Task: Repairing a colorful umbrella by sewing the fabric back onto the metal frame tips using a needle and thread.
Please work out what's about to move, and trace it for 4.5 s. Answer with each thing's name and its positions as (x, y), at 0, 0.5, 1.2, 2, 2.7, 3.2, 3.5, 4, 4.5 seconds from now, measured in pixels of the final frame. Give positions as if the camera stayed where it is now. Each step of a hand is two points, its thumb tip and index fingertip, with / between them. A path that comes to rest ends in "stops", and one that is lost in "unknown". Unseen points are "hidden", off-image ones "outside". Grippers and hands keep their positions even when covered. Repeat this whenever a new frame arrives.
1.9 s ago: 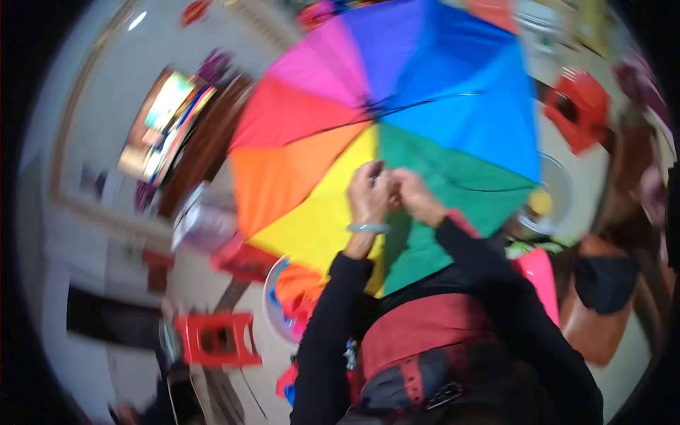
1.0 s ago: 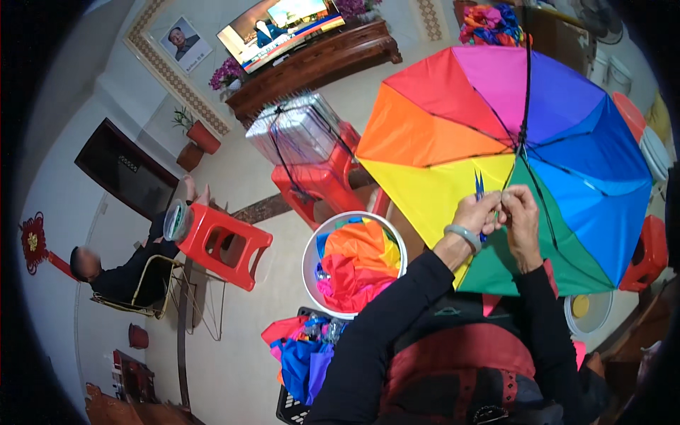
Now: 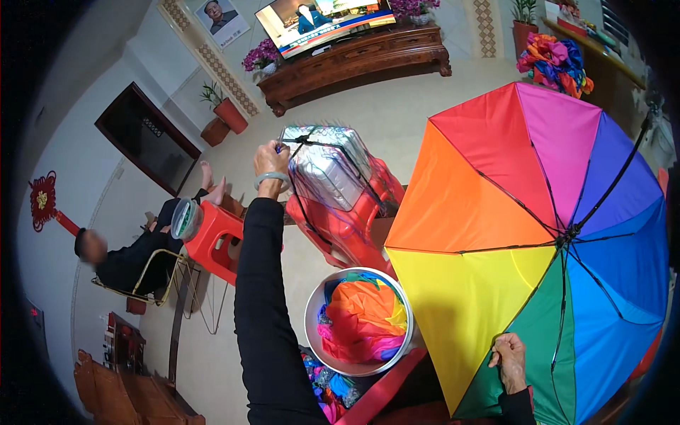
blue thread snips: (279, 149) (285, 145) (348, 212) (463, 337) (478, 408) (482, 371) (463, 394) (472, 418) (472, 412)
sewing needle with thread: hidden hidden hidden (495, 347) (535, 410) (494, 383) (481, 404) outside outside
left hand: (284, 148)/(279, 148) (286, 146)/(281, 146) (296, 151)/(288, 149) (467, 342)/(477, 338) (474, 414)/(483, 409) (490, 387)/(485, 381) (479, 406)/(479, 397) outside/(495, 416) (479, 424)/(473, 422)
right hand: (500, 341)/(499, 343) (498, 339)/(497, 341) (497, 344)/(495, 347) (502, 361)/(501, 362) (555, 412)/(550, 414) (478, 412)/(480, 413) (482, 404)/(485, 397) outside outside

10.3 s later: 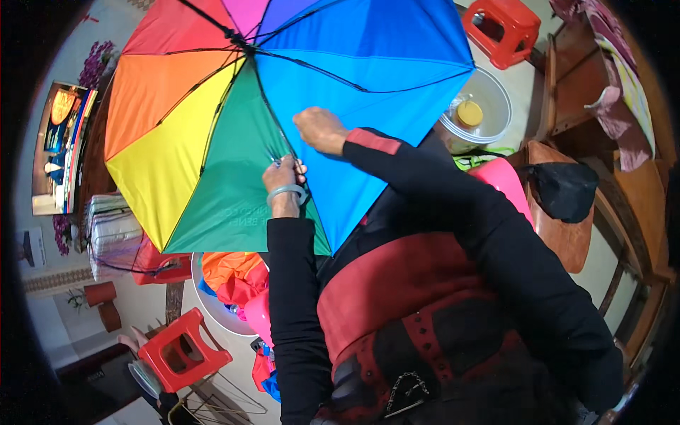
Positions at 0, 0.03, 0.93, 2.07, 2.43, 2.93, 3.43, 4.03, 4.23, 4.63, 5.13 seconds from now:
sewing needle with thread: (294, 120) (293, 121) (289, 149) (290, 149) (292, 122) (295, 91) (301, 51) (290, 141) (291, 144) stops
right hand: (304, 129)/(304, 130) (303, 130)/(303, 130) (295, 150)/(297, 148) (302, 152)/(301, 154) (303, 121)/(304, 123) unknown

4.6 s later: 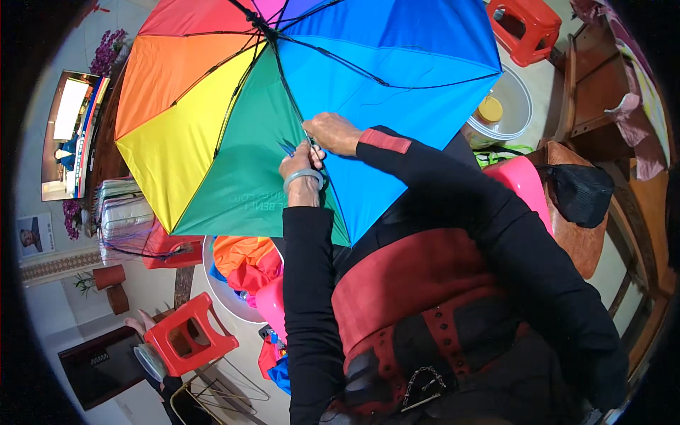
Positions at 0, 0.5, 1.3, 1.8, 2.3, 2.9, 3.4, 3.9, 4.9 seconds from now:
blue thread snips: (289, 150) (291, 145) (286, 154) (293, 149) (291, 151) (294, 148) (282, 138) (268, 126) (261, 139)
sewing needle with thread: (308, 137) (311, 137) (314, 136) (316, 136) (315, 140) hidden hidden hidden outside
left hand: (305, 140)/(309, 147) (305, 138)/(310, 146) (298, 144)/(308, 150) (304, 141)/(310, 147) (307, 142)/(311, 148) (314, 140)/(309, 144) (301, 141)/(292, 143) (280, 124)/(275, 122) (267, 136)/(271, 142)
right hand: (315, 137)/(315, 135) (316, 135)/(316, 133) (323, 139)/(323, 135) (322, 140)/(322, 134) (325, 137)/(328, 142) unknown

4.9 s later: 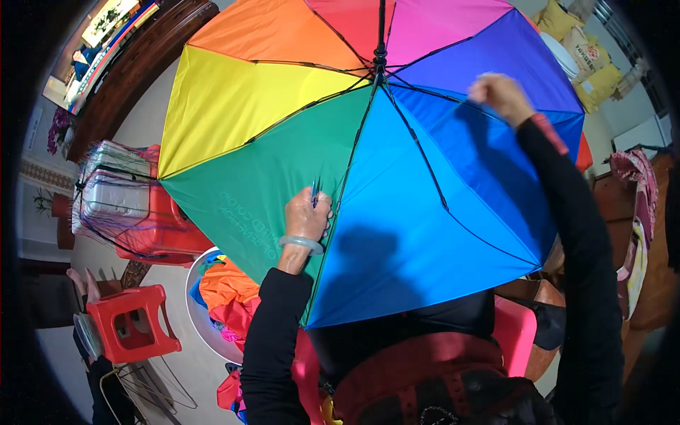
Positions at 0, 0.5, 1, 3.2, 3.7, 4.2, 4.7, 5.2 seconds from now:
blue thread snips: (316, 194) (318, 196) (341, 192) (340, 195) (345, 206) (345, 198) (289, 196) (355, 190)
sewing needle with thread: (471, 98) (581, 110) (629, 89) hidden hidden hidden (556, 145) (540, 142)
left hand: (324, 196)/(325, 203) (328, 204)/(321, 206) (344, 200)/(340, 196) (342, 204)/(336, 197) (334, 208)/(333, 212) (344, 211)/(332, 207) (280, 199)/(275, 201) (365, 203)/(356, 208)
right hand: (481, 82)/(478, 91) (593, 105)/(591, 105) (640, 89)/(634, 84) unknown

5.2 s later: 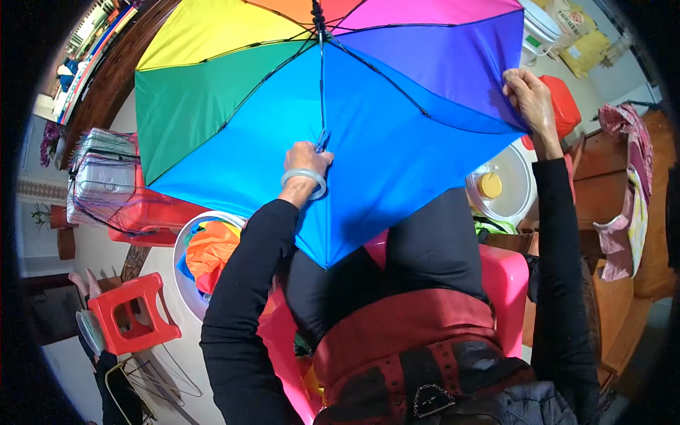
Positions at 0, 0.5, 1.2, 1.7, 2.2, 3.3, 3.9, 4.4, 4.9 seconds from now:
rainbow umbrella: (322, 36) (335, 48) (326, 47) (331, 47) (335, 49) (338, 48) (333, 49) (334, 48) (340, 44)
blue thread snips: (321, 143) (328, 155) (334, 172) (312, 177) (308, 177) (299, 180) (303, 174) (308, 174) (325, 170)
sewing needle with thread: (505, 76) (514, 101) (467, 46) (346, 143) (327, 171) (334, 167) (325, 170) hidden hidden
left hand: (331, 155)/(323, 162) (322, 168)/(316, 168) (335, 184)/(328, 184) (326, 176)/(329, 183) (324, 179)/(325, 185) (316, 174)/(322, 184) (318, 174)/(321, 184) (323, 172)/(325, 181) (338, 173)/(332, 185)
right hand: (508, 73)/(503, 80) (518, 99)/(513, 102) (478, 57)/(475, 47) (352, 155)/(351, 154) (340, 175)/(336, 173) (342, 169)/(341, 169) (335, 175)/(334, 180) (536, 24)/(526, 26) unknown

